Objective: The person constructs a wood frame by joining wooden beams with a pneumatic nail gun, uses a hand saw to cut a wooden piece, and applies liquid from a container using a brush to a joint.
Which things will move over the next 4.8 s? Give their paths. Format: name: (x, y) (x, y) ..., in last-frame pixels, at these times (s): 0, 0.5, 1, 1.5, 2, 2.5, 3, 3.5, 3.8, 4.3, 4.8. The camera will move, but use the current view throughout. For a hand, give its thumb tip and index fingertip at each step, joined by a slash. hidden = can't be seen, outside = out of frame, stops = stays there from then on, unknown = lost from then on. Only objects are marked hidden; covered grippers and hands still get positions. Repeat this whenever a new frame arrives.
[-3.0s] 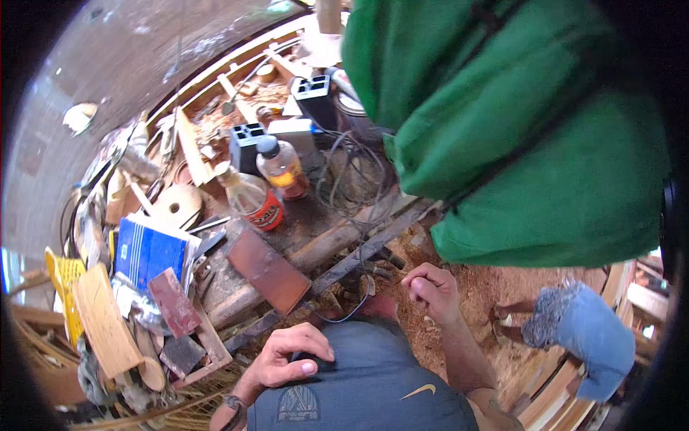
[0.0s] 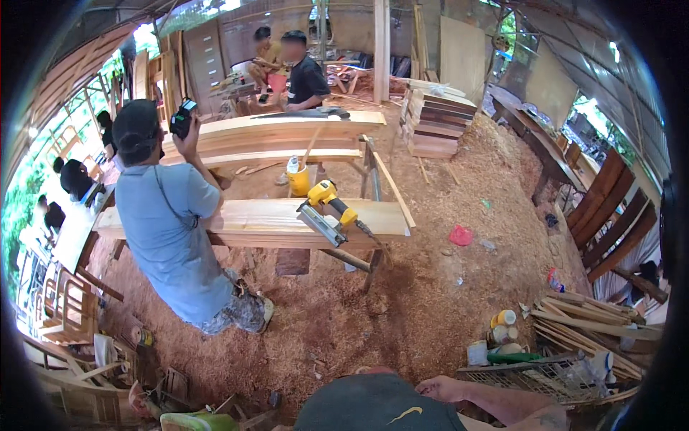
yellow pneumatic nail gun: (328, 207) (328, 207) (328, 207) (328, 207) (328, 207) (328, 207) (328, 207) (321, 222) (325, 217) (384, 205) (465, 227)
right hand: (421, 396)/(414, 393) (423, 389)/(414, 390) (394, 379)/(391, 378) (387, 368)/(372, 375) (432, 321)/(429, 321) (436, 309)/(431, 310) (417, 254)/(412, 253) (345, 218)/(348, 213) (325, 222)/(331, 220) (379, 219)/(373, 219) (462, 229)/(454, 225)

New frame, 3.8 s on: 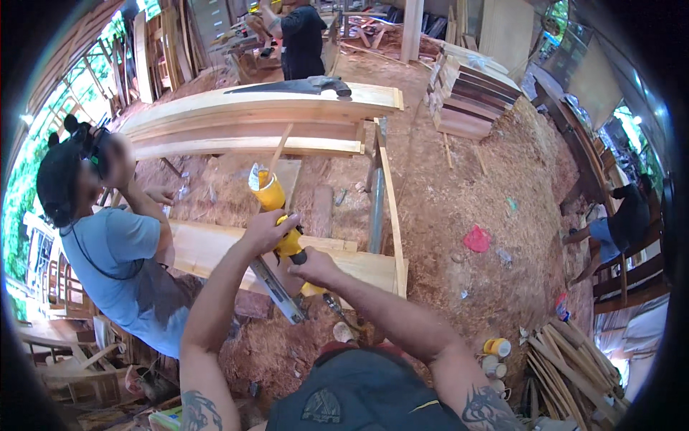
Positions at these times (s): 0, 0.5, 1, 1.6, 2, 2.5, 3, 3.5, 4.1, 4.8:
yellow pneumatic nail gun: (291, 259) (359, 290) (476, 304) (476, 301) (488, 286) (488, 287) (487, 295) stops
thin wooden strip: (393, 217) (393, 217) (393, 217) (378, 228) (385, 226) (407, 214) (411, 213) (406, 219) stops
left hand: (298, 215)/(287, 222) (382, 271)/(367, 239) (372, 201)/(368, 201) (375, 198)/(385, 212) (390, 195)/(393, 205) (414, 201)/(415, 212) (418, 192)/(420, 204) (413, 192)/(414, 202) (412, 192)/(413, 203) (406, 195)/(408, 206)
right hand: (290, 267)/(303, 255) (348, 309)/(343, 300) (469, 319)/(462, 304) (473, 309)/(471, 303) (485, 294)/(479, 289) (485, 295)/(475, 286) (481, 302)/(471, 292) stops

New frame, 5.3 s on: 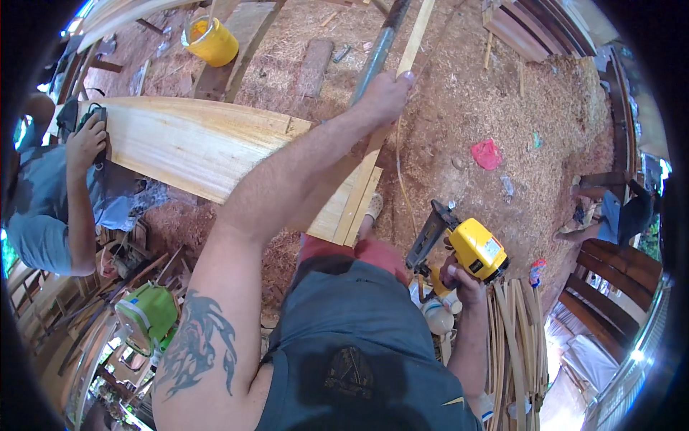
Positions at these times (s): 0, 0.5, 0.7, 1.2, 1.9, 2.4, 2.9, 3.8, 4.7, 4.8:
yellow pneumatic nail gun: (465, 252) (423, 289) (386, 296) (388, 289) (388, 290) (392, 289) (395, 290) (383, 290) (376, 288) (376, 288)
thin wooden strip: (393, 103) (397, 106) (397, 104) (409, 105) stops
right hand: (451, 266)/(449, 252) (412, 314)/(409, 281) (387, 319)/(386, 281) (383, 313)/(383, 273) (387, 314)/(386, 277) (390, 310)/(389, 280) (392, 311)/(391, 281) (378, 312)/(379, 271) stops

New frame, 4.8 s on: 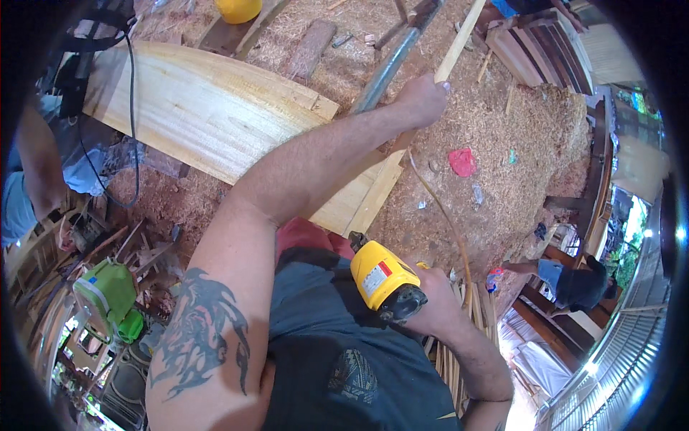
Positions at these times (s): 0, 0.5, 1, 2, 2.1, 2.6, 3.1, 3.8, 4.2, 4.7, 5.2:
yellow pneumatic nail gun: (384, 279) (412, 288) (412, 285) (406, 273) (406, 271) (402, 255) (397, 252) (414, 228) (423, 213) (422, 208) (436, 219)
thin wooden strip: (426, 106) (425, 106) (428, 106) (411, 107) (410, 108) (409, 106) (412, 107) stops
left hand: (448, 82)/(432, 89) (448, 82)/(433, 89) (448, 83)/(434, 92) (437, 82)/(427, 93) stops
right hand: (384, 304)/(386, 263) (399, 310)/(404, 270) (402, 306)/(407, 270) (397, 295)/(406, 257) (397, 293)/(406, 255) (398, 279)/(406, 240) (396, 274)/(401, 238) (408, 257)/(413, 220) (418, 239)/(419, 222) (419, 233)/(420, 216) (424, 247)/(425, 223)

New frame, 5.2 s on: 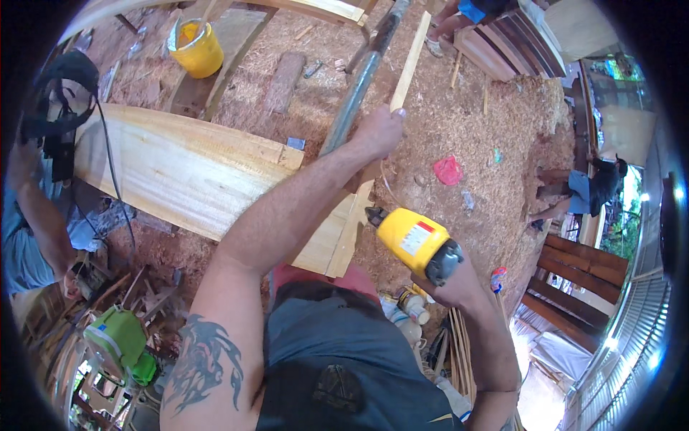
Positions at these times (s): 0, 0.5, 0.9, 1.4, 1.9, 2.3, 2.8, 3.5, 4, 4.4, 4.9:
yellow pneumatic nail gun: (417, 242) (402, 277) (406, 251) (427, 228) (473, 209) (554, 128) (480, 53) (417, 83) (464, 100) (474, 128) (408, 183)
thin wooden strip: (385, 136) (377, 132) (366, 114) stops
left hand: (402, 106)/(392, 121) (392, 105)/(388, 120) (375, 103)/(370, 111) (274, 156)/(268, 146) (269, 165)/(264, 157) (268, 165)/(262, 159) (232, 175)/(221, 172) (226, 187)/(213, 183) (229, 188)/(215, 182) (227, 161)/(204, 153) (236, 149)/(210, 140)
right hand: (408, 272)/(407, 248) (396, 294)/(401, 277) (396, 270)/(401, 254) (420, 238)/(424, 221) (468, 211)/(470, 206) (558, 139)/(556, 122) (486, 49)/(483, 45) (427, 78)/(421, 74) (469, 97)/(457, 96) (476, 137)/(461, 128) (416, 202)/(401, 188)

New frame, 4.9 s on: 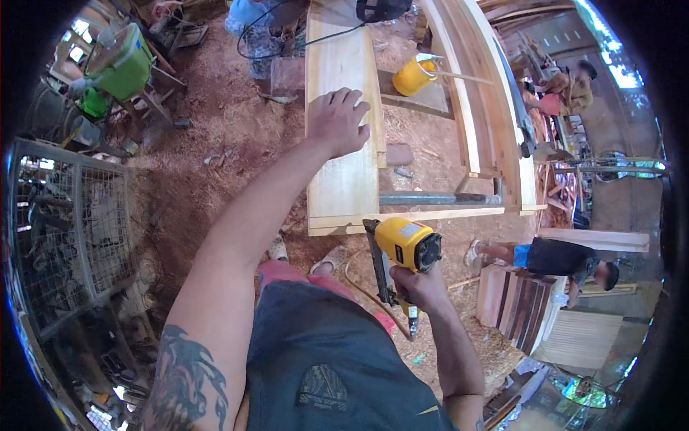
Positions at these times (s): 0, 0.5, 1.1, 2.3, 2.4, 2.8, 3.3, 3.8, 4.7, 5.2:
yellow pneumatic nail gun: (403, 253) (398, 255) (395, 254) (372, 261) (363, 259) (361, 257) (422, 278) (438, 276) (459, 185) (444, 168)
left hand: (366, 122)/(366, 102) (368, 122)/(367, 103) (367, 123)/(367, 103) (368, 123)/(367, 103) (368, 123)/(367, 103) (369, 123)/(368, 103) (368, 122)/(369, 102) (349, 122)/(351, 104) (344, 116)/(344, 102) (426, 167)/(418, 175)
right hand: (394, 268)/(394, 253) (387, 267)/(388, 259) (384, 265)/(387, 250) (363, 287)/(367, 268) (356, 285)/(359, 267) (353, 281)/(358, 264) (406, 292)/(413, 273) (438, 278)/(441, 271) (470, 188)/(461, 181) (467, 171)/(453, 165)

